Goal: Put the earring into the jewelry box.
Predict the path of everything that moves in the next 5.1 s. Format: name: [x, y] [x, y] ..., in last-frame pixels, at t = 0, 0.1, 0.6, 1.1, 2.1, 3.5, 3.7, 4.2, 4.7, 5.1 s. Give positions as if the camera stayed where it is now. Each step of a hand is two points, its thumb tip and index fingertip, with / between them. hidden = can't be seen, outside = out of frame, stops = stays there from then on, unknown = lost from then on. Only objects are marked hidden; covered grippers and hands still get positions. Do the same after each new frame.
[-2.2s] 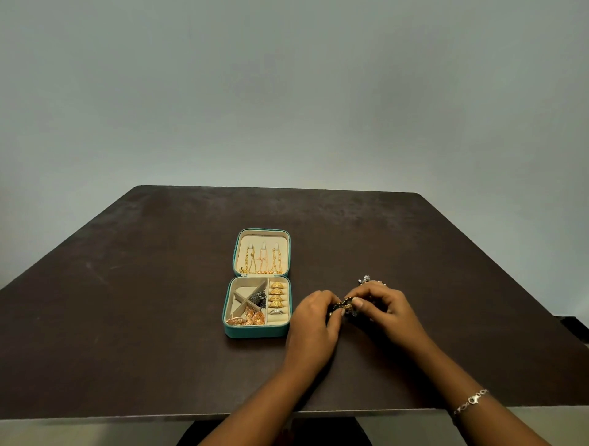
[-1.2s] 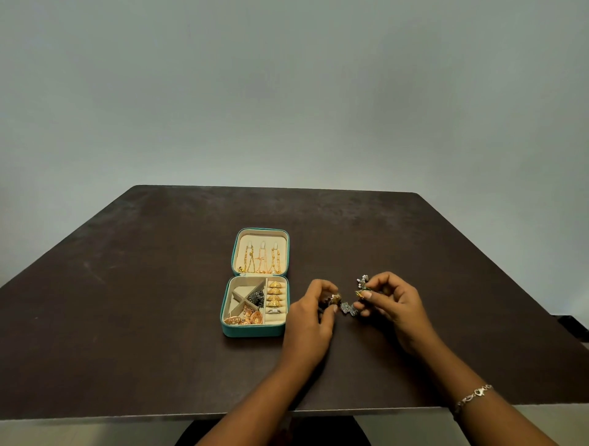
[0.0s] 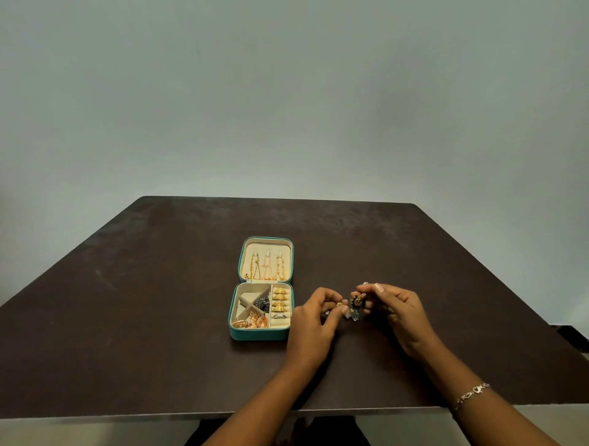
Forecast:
gold and green earring: [358, 301] [359, 301] [336, 293] [257, 280] [248, 292] hidden hidden hidden hidden hidden
gold and green earring: [328, 313] [322, 311] [233, 277] [218, 290] [222, 289] [244, 288] [247, 288] hidden hidden hidden
left hand: [346, 307]/[345, 300] [341, 301]/[344, 299] [227, 272]/[240, 265] [218, 296]/[223, 274] [216, 292]/[225, 280] [228, 283]/[235, 269] [223, 288]/[231, 272] [231, 297]/[237, 280] [227, 296]/[234, 281] [220, 289]/[225, 282]
right hand: [370, 281]/[357, 289] [366, 286]/[357, 289] [353, 279]/[336, 283] [260, 279]/[256, 273] [250, 283]/[249, 280] [256, 278]/[242, 281] [260, 276]/[248, 282] [248, 288]/[242, 287] [256, 280]/[248, 278] [320, 310]/[320, 312]

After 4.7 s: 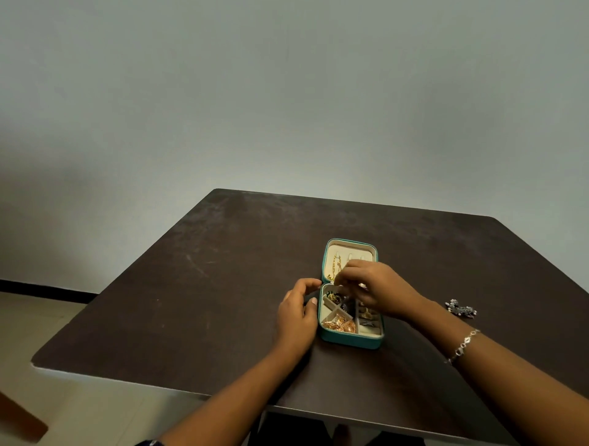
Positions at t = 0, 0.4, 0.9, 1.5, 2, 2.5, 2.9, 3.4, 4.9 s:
ornate silver earring: [441, 332] [441, 332] [441, 332] [442, 331] [436, 331] [445, 332] [444, 335] [447, 334] [356, 296]
ornate silver earring: [416, 322] [416, 322] [416, 322] [426, 325] [425, 327] [428, 318] [428, 322] [429, 326] [307, 314]
left hand: [313, 297]/[321, 282] [312, 290]/[316, 283] [392, 330]/[395, 315] [412, 324]/[440, 322] [426, 326]/[431, 320] [426, 316]/[434, 310] [420, 317]/[434, 309] [421, 320]/[433, 310] [302, 305]/[313, 295]
right hand: [344, 284]/[335, 281] [421, 326]/[415, 327] [461, 337]/[457, 335] [440, 337]/[438, 328] [440, 334]/[435, 318] [456, 331]/[437, 311] [460, 338]/[433, 317] [454, 329]/[444, 315] [360, 293]/[356, 288]

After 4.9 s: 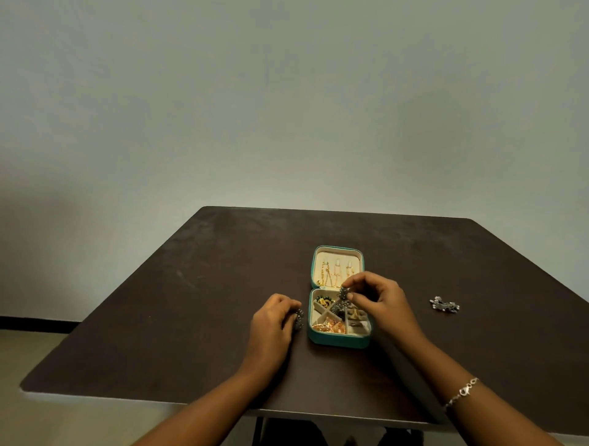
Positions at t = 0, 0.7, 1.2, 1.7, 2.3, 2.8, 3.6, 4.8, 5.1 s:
ornate silver earring: [343, 297] [317, 314] [317, 317] hidden hidden hidden hidden hidden hidden
ornate silver earring: [298, 319] [300, 318] [300, 318] [299, 315] [314, 305] [316, 314] hidden hidden hidden
left hand: [293, 310]/[302, 300] [295, 307]/[304, 299] [294, 307]/[303, 299] [293, 308]/[301, 287] [299, 304]/[293, 275] [310, 307]/[308, 291] [295, 320]/[307, 322] [297, 319]/[308, 317] [298, 318]/[311, 314]
right hand: [347, 294]/[342, 289] [315, 303]/[313, 302] [314, 301]/[312, 301] [314, 294]/[309, 292] [316, 288]/[310, 287] [317, 299]/[311, 300] [338, 314]/[321, 321] [338, 310]/[333, 310] [397, 326]/[389, 330]

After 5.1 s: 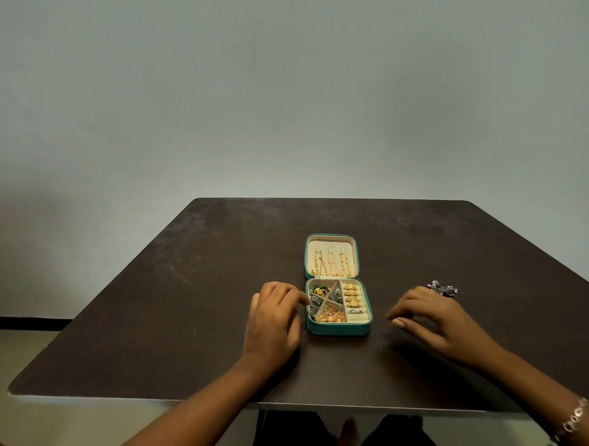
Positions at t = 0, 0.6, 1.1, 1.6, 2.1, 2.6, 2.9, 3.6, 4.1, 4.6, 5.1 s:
left hand: [292, 310]/[306, 304] [429, 314]/[442, 303] [423, 286]/[435, 281] [445, 292]/[442, 282] [435, 281]/[438, 279] [429, 283]/[437, 278] [449, 290]/[443, 280] [441, 283]/[445, 275] [434, 274]/[438, 272] [420, 273]/[430, 265] [427, 268]/[432, 258]
right hand: [394, 314]/[386, 318] [457, 298]/[462, 300] [445, 297]/[442, 280] [439, 294]/[439, 285] [447, 291]/[445, 288] [454, 284]/[452, 282] [456, 281]/[446, 280] [452, 287]/[451, 283] [450, 292]/[450, 286] [451, 294]/[450, 290] [447, 295]/[445, 285]

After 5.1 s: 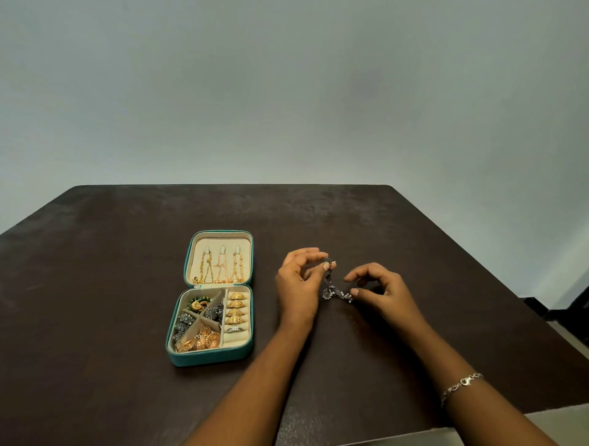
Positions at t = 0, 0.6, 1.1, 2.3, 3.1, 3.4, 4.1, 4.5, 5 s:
long beaded dangling earring: [343, 295] [340, 297] [338, 299] [334, 308] [338, 301] [340, 299] [349, 292] [346, 289] [337, 288]
long beaded dangling earring: [329, 280] [328, 273] [324, 273] [317, 271] [315, 254] [318, 260] [331, 294] [317, 310] [249, 321]
left hand: [327, 265]/[329, 255] [327, 262]/[329, 257] [319, 261]/[319, 258] [309, 259]/[310, 257] [314, 255]/[320, 246] [320, 259]/[329, 254] [337, 277]/[342, 273] [319, 293]/[326, 288] [264, 291]/[269, 285]
right hand: [349, 293]/[346, 283] [335, 301]/[325, 292] [340, 299]/[328, 287] [346, 302]/[339, 292] [325, 309]/[324, 307] [345, 283]/[340, 288] [362, 276]/[354, 277] [355, 271]/[348, 271] [345, 263]/[337, 265]

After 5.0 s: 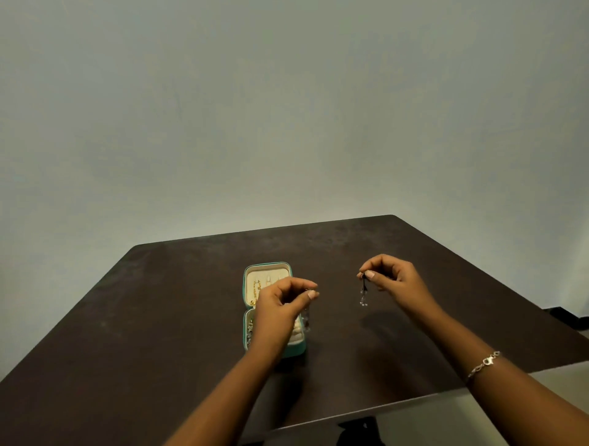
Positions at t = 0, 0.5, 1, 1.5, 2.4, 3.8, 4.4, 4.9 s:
long beaded dangling earring: [364, 291] [310, 285] [267, 299] [270, 302] [270, 316] [272, 321] hidden hidden
long beaded dangling earring: [307, 315] [252, 284] [239, 293] [234, 287] [238, 301] [242, 304] [245, 299] [255, 295]
left hand: [314, 294]/[318, 287] [262, 260]/[263, 256] [243, 264]/[244, 262] [242, 264]/[244, 261] [246, 275]/[248, 274] [249, 281]/[249, 280] [251, 280]/[248, 274] [248, 280]/[250, 266]
right hand: [366, 272]/[361, 273] [314, 264]/[307, 265] [270, 282]/[264, 282] [269, 284]/[264, 283] [273, 303]/[266, 301] [271, 314]/[273, 314] [254, 293]/[250, 277] [252, 288]/[253, 280]

